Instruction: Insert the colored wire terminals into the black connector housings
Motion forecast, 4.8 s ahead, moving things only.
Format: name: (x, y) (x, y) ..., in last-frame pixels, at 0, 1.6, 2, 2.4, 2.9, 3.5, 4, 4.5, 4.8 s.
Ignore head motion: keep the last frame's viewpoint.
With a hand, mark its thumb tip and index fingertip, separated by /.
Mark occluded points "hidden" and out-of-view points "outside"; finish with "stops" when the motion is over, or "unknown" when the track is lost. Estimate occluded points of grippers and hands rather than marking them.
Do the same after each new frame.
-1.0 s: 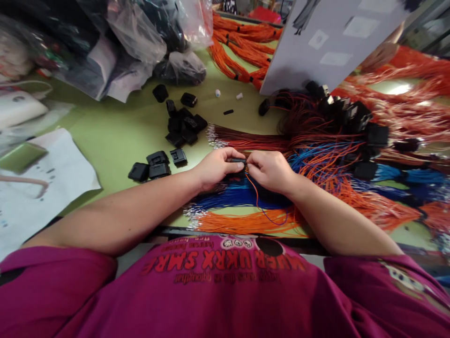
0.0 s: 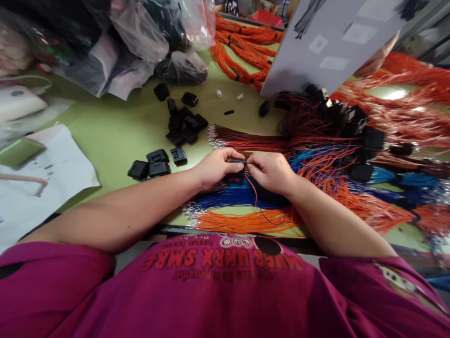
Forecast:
black connector housing with wires: (238, 162) (374, 106) (378, 115) (382, 125) stops
black connector housing: hidden hidden hidden hidden (195, 179) (212, 184) (193, 180) (207, 188) (211, 191)
orange wire with terminal: hidden hidden hidden hidden hidden (221, 201) (227, 191) (227, 197) (226, 198)
left hand: (244, 168)/(243, 161) (240, 187)/(244, 182) (237, 187)/(245, 181) (218, 176)/(225, 164) (194, 180)/(202, 162) (212, 194)/(218, 172) (212, 195)/(206, 175) (212, 191)/(223, 173) (212, 197)/(223, 177)
right hand: (249, 165)/(247, 167) (353, 118)/(370, 120) (363, 121)/(370, 122) (338, 148)/(336, 139) (232, 223)/(234, 227) (219, 206)/(216, 208) (229, 193)/(228, 199) (231, 199)/(230, 205) (230, 202)/(229, 208)

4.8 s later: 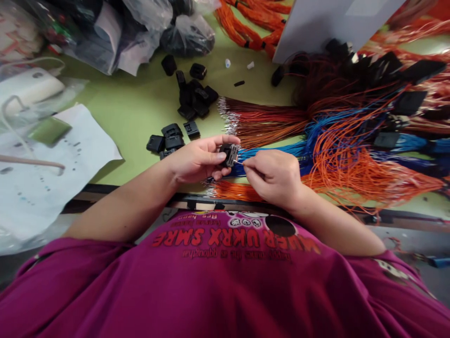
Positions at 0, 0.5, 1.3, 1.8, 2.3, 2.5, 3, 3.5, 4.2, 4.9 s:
black connector housing: (229, 155) (229, 155) (230, 159) (229, 157) (228, 157) (228, 151) (219, 146) (223, 164) (225, 168) (226, 169)
orange wire with terminal: (243, 163) (242, 166) (237, 171) (236, 170) (236, 170) (236, 162) (244, 166) (238, 186) (237, 191) (236, 190)
left hand: (231, 159)/(239, 143) (234, 159)/(239, 146) (237, 164)/(237, 153) (237, 165)/(235, 152) (239, 166)/(235, 151) (238, 160)/(234, 145) (226, 158)/(228, 139) (226, 176)/(235, 159) (227, 181)/(237, 164) (227, 180)/(236, 165)
right hand: (247, 166)/(246, 174) (248, 169)/(249, 177) (237, 173)/(242, 179) (238, 169)/(238, 175) (237, 168)/(238, 174) (241, 163)/(243, 171) (317, 129)/(306, 129) (293, 174)/(293, 180) (311, 173)/(313, 179) (326, 157)/(316, 158)

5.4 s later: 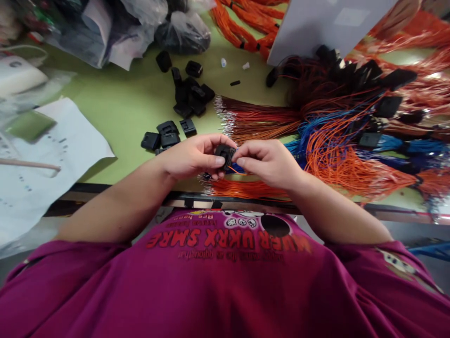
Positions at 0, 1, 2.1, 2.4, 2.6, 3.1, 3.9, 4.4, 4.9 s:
dark blue wire with terminal: (235, 160) (234, 161) (237, 165) (237, 163) (238, 162) (236, 165) (245, 162) hidden hidden
left hand: (228, 163)/(234, 149) (234, 163)/(233, 145) (238, 164)/(236, 149) (238, 165)/(236, 148) (238, 161)/(235, 145) (238, 168)/(236, 152) (235, 165)/(234, 149) (231, 160)/(231, 147) (232, 159)/(234, 146)
right hand: (236, 161)/(231, 165) (239, 162)/(238, 169) (239, 162)/(242, 172) (240, 162)/(241, 170) (241, 163)/(241, 171) (239, 166)/(238, 173) (252, 156)/(256, 166) (261, 154)/(260, 155) (278, 149)/(271, 151)

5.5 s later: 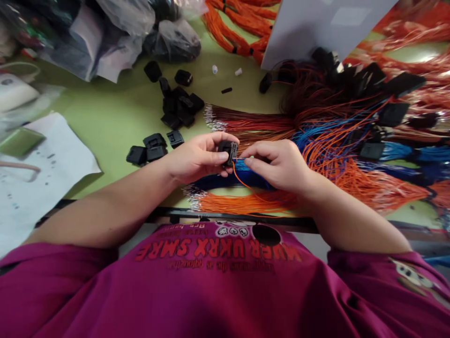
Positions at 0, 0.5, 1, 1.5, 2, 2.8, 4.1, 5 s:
light blue wire with terminal: (243, 159) (242, 161) (241, 163) (241, 168) (242, 168) (241, 166) hidden hidden
left hand: (233, 159)/(236, 143) (234, 161)/(236, 147) (234, 162)/(236, 148) (235, 164)/(238, 150) (236, 165)/(237, 151) (234, 166)/(234, 149) (241, 173)/(237, 156) (243, 170)/(237, 154)
right hand: (247, 159)/(240, 161) (245, 164)/(249, 170) (249, 165)/(253, 176) (249, 169)/(251, 179) (248, 168)/(250, 177) (249, 165)/(253, 176) (236, 172)/(237, 175) (238, 170)/(239, 173)

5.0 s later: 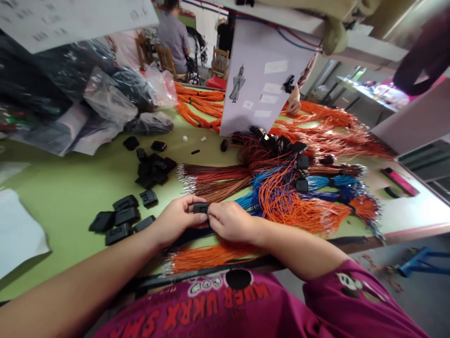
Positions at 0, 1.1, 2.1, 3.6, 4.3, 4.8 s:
black connector housing with wires: (299, 147) (274, 150) hidden (298, 134) (296, 149) (289, 153)
black connector housing: (200, 208) (200, 202) (212, 192) (200, 201) (192, 202) (194, 203)
left hand: (211, 218)/(206, 203) (209, 207)/(209, 198) (213, 192)/(216, 191) (202, 196)/(206, 192) (196, 202)/(199, 193) (196, 203)/(200, 194)
right hand: (209, 218)/(211, 219) (264, 153)/(274, 142) (226, 197)/(222, 191) (286, 146)/(287, 146) (292, 153)/(295, 134) (220, 197)/(215, 200)

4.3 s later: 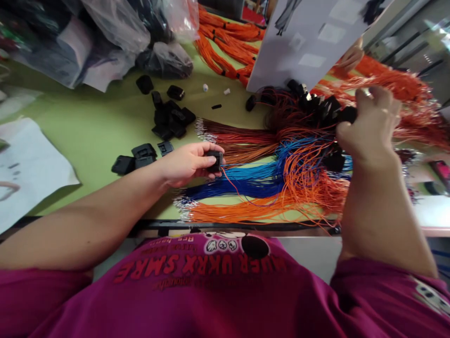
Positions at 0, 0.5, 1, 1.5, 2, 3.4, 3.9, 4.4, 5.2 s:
black connector housing: (213, 161) (215, 162) (215, 163) (219, 155) (218, 155) (219, 152) (219, 155) (219, 160) (218, 155)
orange wire with terminal: (232, 186) (232, 185) (231, 186) (232, 178) (231, 179) (235, 176) (235, 180) (236, 185) (237, 181)
brown wire with terminal: hidden hidden (237, 146) (230, 155) (229, 159) stops
left hand: (218, 161)/(221, 153) (217, 162)/(222, 154) (221, 162)/(222, 154) (223, 159)/(226, 145) (223, 160)/(225, 146) (227, 161)/(225, 145) (228, 164)/(224, 146) (228, 171)/(226, 150) (228, 166)/(224, 148)
right hand: (339, 121)/(354, 94) (240, 162)/(234, 164) (245, 146)/(241, 149) (236, 155)/(231, 159) (236, 157)/(234, 165) (231, 157)/(231, 164) (230, 160)/(229, 165) stops

